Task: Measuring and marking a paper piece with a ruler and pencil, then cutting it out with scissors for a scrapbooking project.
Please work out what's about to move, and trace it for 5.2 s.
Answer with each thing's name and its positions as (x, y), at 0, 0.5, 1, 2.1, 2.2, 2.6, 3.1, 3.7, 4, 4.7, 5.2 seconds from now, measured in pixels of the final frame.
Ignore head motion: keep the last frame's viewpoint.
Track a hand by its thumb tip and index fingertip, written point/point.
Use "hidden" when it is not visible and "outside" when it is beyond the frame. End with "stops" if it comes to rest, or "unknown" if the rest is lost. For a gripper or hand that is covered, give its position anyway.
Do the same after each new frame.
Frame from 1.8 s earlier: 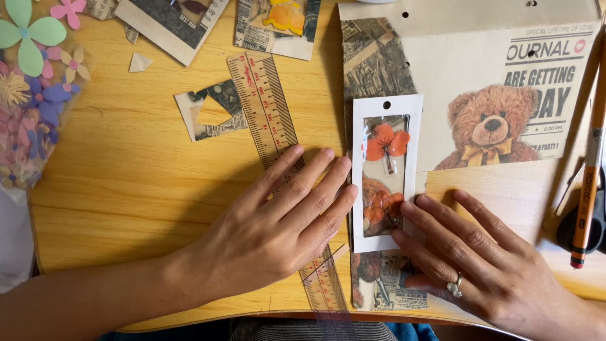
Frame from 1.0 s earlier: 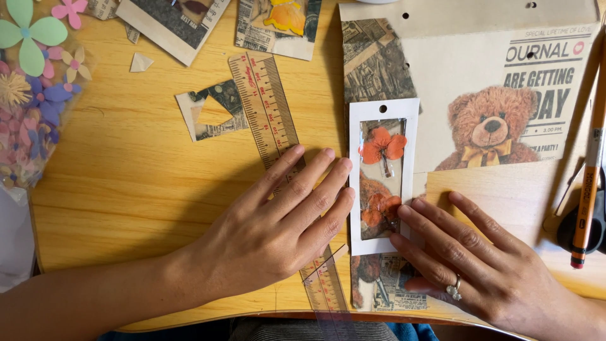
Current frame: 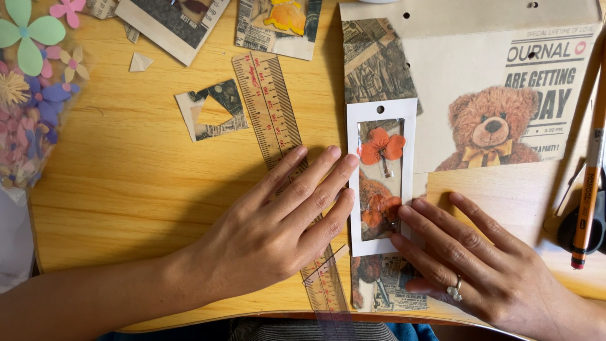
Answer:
white-framed pressed flower bookmark: (381, 176) (380, 177) (379, 177) (380, 177) (380, 177) (380, 177) (380, 177) (388, 215) (390, 230) (381, 242) (380, 239)
left hand: (337, 224)/(349, 188) (334, 220)/(350, 189) (333, 218)/(352, 187) (331, 218)/(349, 189) (332, 218)/(347, 189) (333, 221)/(348, 191) (334, 220)/(349, 189) (352, 242)/(358, 227) (348, 224)/(362, 223) (350, 230)/(347, 224) (344, 222)/(347, 220)
right hand: (406, 288)/(395, 240) (406, 289)/(395, 239) (404, 289)/(394, 239) (404, 288)/(395, 238) (405, 289)/(395, 237) (405, 290)/(395, 238) (403, 289)/(394, 239) (413, 311)/(402, 265) (410, 321)/(399, 279) (408, 339)/(390, 295) (397, 340)/(379, 292)

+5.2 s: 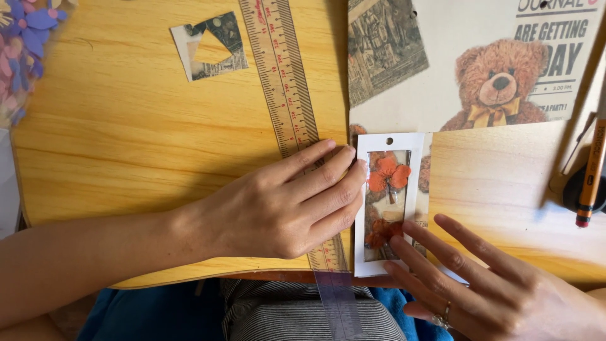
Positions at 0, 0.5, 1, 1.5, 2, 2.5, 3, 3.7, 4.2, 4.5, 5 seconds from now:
white-framed pressed flower bookmark: (387, 206) (399, 204) (410, 212) (414, 209) stops
left hand: (353, 183)/(355, 183) (351, 200)/(361, 176) (395, 268)/(399, 160) (405, 276)/(404, 152) stops
right hand: (400, 312)/(384, 262) (419, 316)/(410, 260) (428, 318)/(420, 272) (453, 337)/(439, 290) (444, 331)/(439, 286) (440, 330)/(436, 284) stops

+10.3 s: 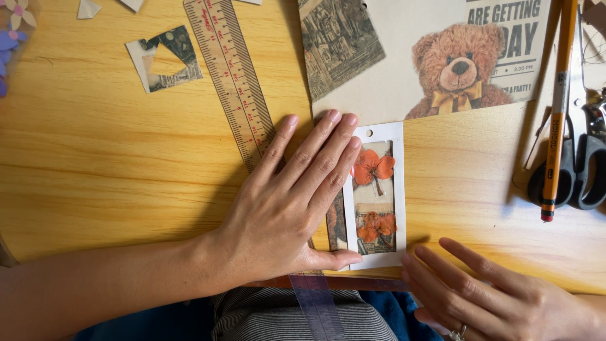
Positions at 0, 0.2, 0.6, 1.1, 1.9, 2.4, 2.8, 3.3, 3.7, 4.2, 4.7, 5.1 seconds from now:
white-framed pressed flower bookmark: (374, 196) (374, 196) (374, 196) (374, 196) (374, 197) (374, 198) (372, 198) (376, 203) (372, 212) (366, 213) (369, 207) (369, 204)
clear plastic ruler: (263, 167) (263, 167) (263, 167) (263, 167) (263, 167) (263, 167) (263, 167) (263, 167) (263, 167) (306, 203) (328, 180) (326, 179)
left hand: (368, 263)/(359, 137) (368, 262)/(359, 137) (369, 264)/(358, 137) (369, 263)/(358, 138) (368, 264)/(359, 138) (367, 270)/(359, 138) (365, 262)/(356, 137) (371, 278)/(361, 139) outside/(339, 254) outside (313, 318)/(344, 268) (341, 293)/(324, 198)
right hand: (415, 311)/(407, 268) (417, 314)/(408, 271) (417, 312)/(409, 269) (416, 313)/(410, 269) (418, 309)/(412, 270) (420, 306)/(414, 269) (421, 308)/(417, 270) (426, 306)/(419, 274) (412, 322)/(392, 278) (399, 304)/(372, 255) (416, 289)/(392, 246) (409, 298)/(384, 254)

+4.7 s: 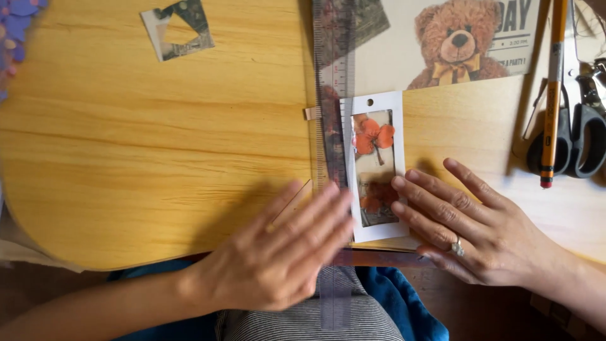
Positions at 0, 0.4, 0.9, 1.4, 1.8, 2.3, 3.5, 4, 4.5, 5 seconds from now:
clear plastic ruler: (334, 147) (332, 149) (335, 156) (330, 156) (329, 157) (330, 159) (326, 155) stops
left hand: (322, 273)/(351, 223) (348, 253)/(332, 158) (348, 238)/(337, 115) (348, 233)/(330, 110) (347, 231)/(329, 110) (350, 238)/(351, 123) (350, 233)/(355, 130) stops
right hand: (420, 252)/(397, 206) (413, 260)/(389, 216) (414, 261)/(384, 218) (410, 257)/(383, 217) (408, 257)/(384, 217) (408, 259)/(382, 218) (419, 254)/(392, 212) (422, 253)/(393, 213) (426, 253)/(396, 210) (391, 217)/(396, 128)

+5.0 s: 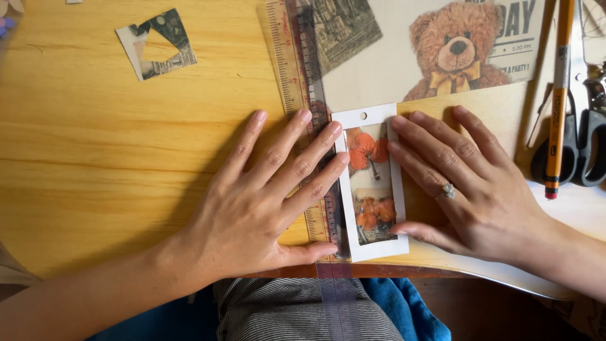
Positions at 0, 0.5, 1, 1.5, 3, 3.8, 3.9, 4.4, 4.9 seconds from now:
left hand: (344, 256)/(349, 154) (347, 248)/(347, 150) stops

